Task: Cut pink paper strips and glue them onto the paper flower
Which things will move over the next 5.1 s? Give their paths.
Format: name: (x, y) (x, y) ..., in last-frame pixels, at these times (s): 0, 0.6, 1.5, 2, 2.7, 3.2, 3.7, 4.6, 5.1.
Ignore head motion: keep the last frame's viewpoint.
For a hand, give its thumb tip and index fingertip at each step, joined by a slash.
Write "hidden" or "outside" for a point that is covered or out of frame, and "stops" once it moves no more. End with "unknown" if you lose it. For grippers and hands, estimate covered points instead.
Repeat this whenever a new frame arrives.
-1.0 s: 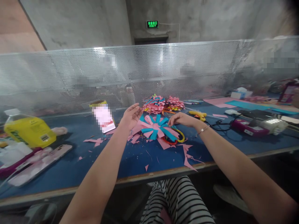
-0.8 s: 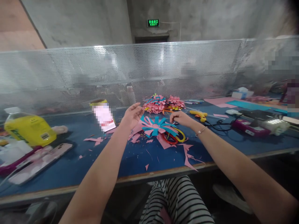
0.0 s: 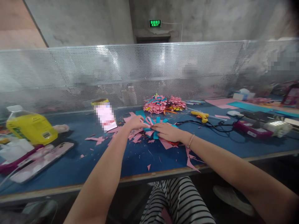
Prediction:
pink and blue paper flower: (154, 127) (155, 127) (154, 127) (153, 127) (163, 128) stops
left hand: (147, 127)/(146, 121) (146, 125)/(151, 118) (141, 125)/(144, 122) (141, 125)/(143, 121) (157, 116)/(153, 110) (162, 118)/(158, 115) (163, 119)/(159, 116) stops
right hand: (157, 134)/(150, 129) (157, 135)/(150, 131) (157, 136)/(150, 129) (154, 136)/(147, 127) (161, 120)/(160, 120) (163, 121)/(164, 121) (165, 120)/(165, 121) stops

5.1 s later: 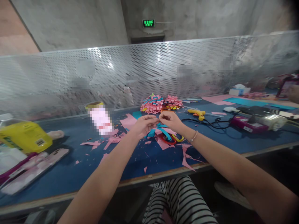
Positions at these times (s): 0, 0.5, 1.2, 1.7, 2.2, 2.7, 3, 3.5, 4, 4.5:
right hand: (161, 121)/(162, 122) (161, 120)/(162, 121) (163, 120)/(163, 122) (163, 120)/(163, 122) (164, 120)/(165, 121) (164, 117)/(165, 119) (166, 113)/(167, 118) (166, 113)/(167, 117) (166, 113)/(165, 113) (171, 110)/(168, 110)

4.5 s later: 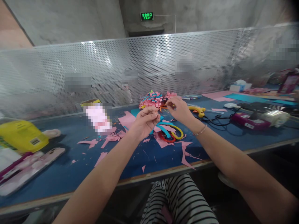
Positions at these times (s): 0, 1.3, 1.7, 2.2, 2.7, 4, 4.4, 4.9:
left hand: (158, 115)/(156, 111) (160, 115)/(156, 111) (161, 115)/(158, 111) (161, 114)/(158, 111) (160, 114)/(157, 111) (158, 113)/(156, 110) (157, 113)/(156, 109) (151, 110)/(154, 108)
right hand: (170, 107)/(167, 107) (164, 114)/(163, 115) (164, 114)/(164, 116) (165, 113)/(164, 115) (164, 114)/(163, 115) (164, 113)/(162, 116) (168, 109)/(166, 110) (172, 108)/(168, 109)

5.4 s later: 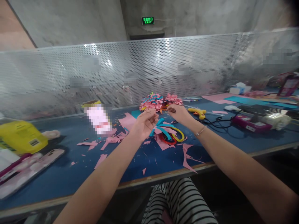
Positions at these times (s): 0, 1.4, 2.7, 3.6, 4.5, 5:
pink and blue paper flower: (159, 128) (151, 123) (152, 123) stops
left hand: (154, 113)/(154, 111) (146, 123)/(145, 117) (149, 121)/(148, 114) stops
right hand: (169, 113)/(167, 113) (155, 130)/(151, 121) (159, 124)/(154, 120) stops

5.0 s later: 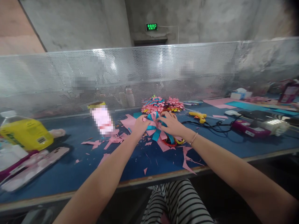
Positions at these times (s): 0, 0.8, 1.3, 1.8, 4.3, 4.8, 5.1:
pink and blue paper flower: (155, 124) (150, 116) (156, 113) (156, 112) (145, 131) stops
pink paper sheet offcut: (128, 122) (128, 122) (128, 122) (128, 122) hidden (143, 113) (144, 117)
left hand: (149, 122)/(149, 116) (142, 117)/(140, 114) (141, 111)/(138, 111) (151, 118)/(148, 110) unknown
right hand: (160, 127)/(156, 122) (158, 133)/(152, 118) (166, 114)/(165, 117) (165, 113)/(166, 113) (166, 125)/(164, 123) (169, 135)/(171, 131) (170, 130)/(171, 127)

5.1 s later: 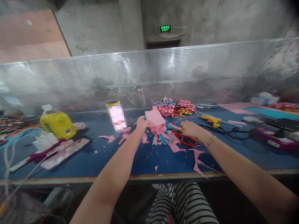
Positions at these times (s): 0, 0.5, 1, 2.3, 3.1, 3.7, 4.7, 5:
pink paper sheet offcut: (155, 117) (155, 119) hidden (140, 112) (147, 111) (150, 109) (146, 122) (146, 122)
scissors with red and yellow handles: (186, 139) (186, 136) (182, 131) stops
right hand: (180, 132)/(181, 129) (184, 138)/(184, 132) (183, 131)/(183, 125) (179, 132)/(181, 128) stops

